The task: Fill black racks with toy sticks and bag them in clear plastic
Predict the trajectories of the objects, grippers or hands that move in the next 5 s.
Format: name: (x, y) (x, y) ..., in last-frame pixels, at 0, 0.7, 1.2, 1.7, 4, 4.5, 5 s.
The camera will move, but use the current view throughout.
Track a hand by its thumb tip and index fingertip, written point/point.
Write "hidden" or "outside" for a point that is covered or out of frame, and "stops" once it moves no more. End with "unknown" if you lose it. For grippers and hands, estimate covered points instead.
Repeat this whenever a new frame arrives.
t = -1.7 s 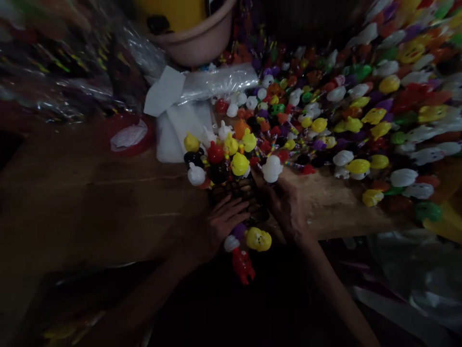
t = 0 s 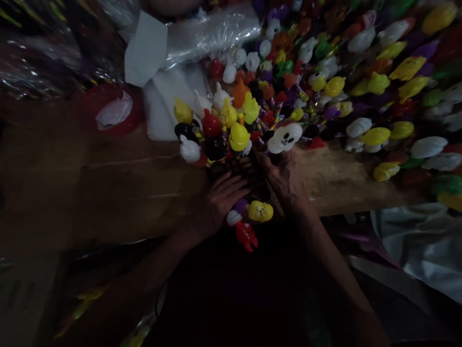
black plastic grid rack: (237, 173) (239, 178) (235, 173) (216, 178) hidden (254, 161) (253, 166)
bunch of red and yellow toy sticks: (248, 222) (248, 224) (249, 222) (230, 225) hidden (283, 205) (260, 219)
white ghost toy stick: (284, 138) (274, 134) (271, 134) (242, 146) (285, 125) stops
left hand: (240, 199)/(250, 191) (239, 200)/(252, 192) (240, 197)/(252, 190) (220, 200)/(235, 197) unknown
right hand: (258, 153)/(257, 152) (260, 152)/(262, 160) (254, 151)/(256, 158) (238, 160)/(238, 161) (354, 85)/(344, 86) (380, 95)/(373, 98) (271, 184)/(270, 180)

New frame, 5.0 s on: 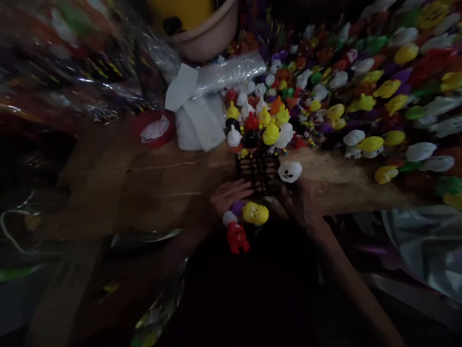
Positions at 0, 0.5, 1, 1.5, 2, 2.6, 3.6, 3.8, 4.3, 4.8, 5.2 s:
black plastic grid rack: (263, 168) (262, 173) (252, 170) (254, 171) (257, 168) (268, 173) (261, 169) (259, 167) (258, 173) stops
bunch of red and yellow toy sticks: (269, 213) (249, 224) (251, 220) (250, 219) (248, 221) (250, 224) (287, 211) (290, 205) (296, 237) (254, 222) (256, 219)
white skull-faced toy stick: (289, 172) (247, 154) (254, 151) (240, 153) (239, 156) stops
yellow pumpkin toy stick with purple collar: hidden hidden hidden hidden hidden hidden (339, 117) (333, 109) (292, 160) (294, 162) (277, 159)
right hand: (278, 181)/(278, 179) (242, 165)/(243, 168) (243, 165)/(248, 169) (235, 164)/(240, 163) (238, 168)/(240, 171) (239, 172)/(242, 172) (353, 133)/(348, 131) (350, 120)/(344, 121) (306, 168)/(304, 162) (305, 178)/(302, 177) (257, 166)/(260, 171)

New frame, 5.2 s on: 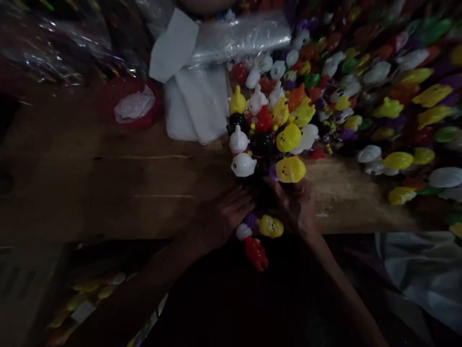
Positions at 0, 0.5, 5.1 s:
bunch of red and yellow toy sticks: (257, 237) (258, 238) (230, 179)
yellow pumpkin toy stick with purple collar: (290, 170) (303, 161) hidden
left hand: (246, 213)/(261, 203) (246, 213)/(260, 203) (249, 136)/(245, 117)

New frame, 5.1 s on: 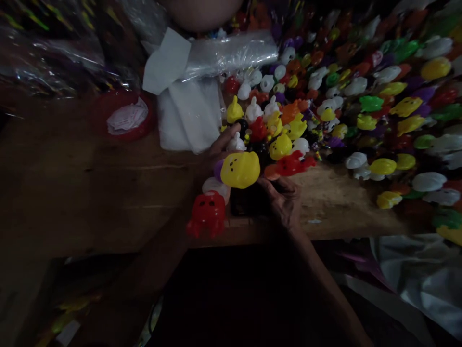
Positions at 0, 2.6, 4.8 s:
bunch of red and yellow toy sticks: (222, 189) hidden (252, 247)
red figure toy stick: (293, 164) (257, 166) (257, 166)
white pumpkin toy stick: (356, 160) (394, 171) (306, 180)
right hand: (258, 179)/(258, 184) (354, 181)/(343, 171) (270, 182)/(267, 181)

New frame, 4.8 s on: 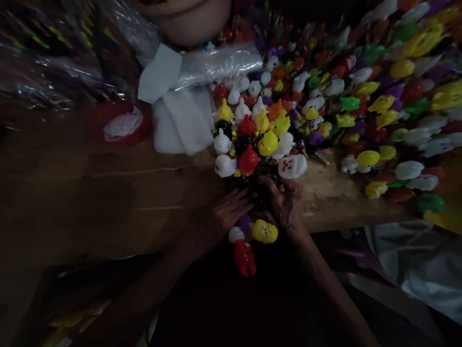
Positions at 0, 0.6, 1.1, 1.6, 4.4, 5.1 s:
black plastic grid rack: (254, 190) (265, 180) stops
bunch of red and yellow toy sticks: (250, 241) (228, 273) (235, 187) (252, 181) (275, 187) hidden
yellow cat toy stick with purple collar: (345, 120) (345, 120) (345, 120) (345, 120) (345, 120) (339, 94)
left hand: (243, 215)/(254, 206) (239, 215)/(259, 203) (248, 159)/(247, 152) (248, 162)/(268, 151) (264, 162)/(284, 159) unknown
right hand: (262, 175)/(260, 176) (278, 178)/(273, 170) (261, 166)/(250, 167) unknown

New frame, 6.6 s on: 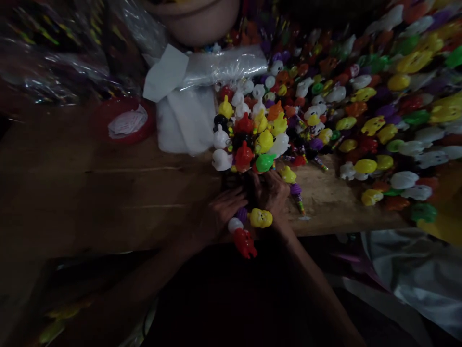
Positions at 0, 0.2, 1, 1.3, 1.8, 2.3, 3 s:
bunch of red and yellow toy sticks: (248, 228) (248, 229) (247, 229) (248, 231) (246, 229) (245, 232) (275, 232)
yellow cat toy stick with purple collar: (287, 174) (287, 174) (287, 174) (287, 174) (287, 174) (287, 174) (314, 176)
left hand: (245, 222)/(250, 204) (244, 221)/(251, 204) (248, 226)/(251, 201) (249, 226)/(251, 202) (245, 223)/(250, 201) (243, 219)/(253, 204) (275, 222)/(283, 201)
right hand: (254, 171)/(255, 182) (254, 173)/(252, 175) (252, 171)/(251, 173) (252, 171)/(252, 180) (251, 170)/(251, 176) (299, 201)/(298, 191) (293, 203)/(284, 203)

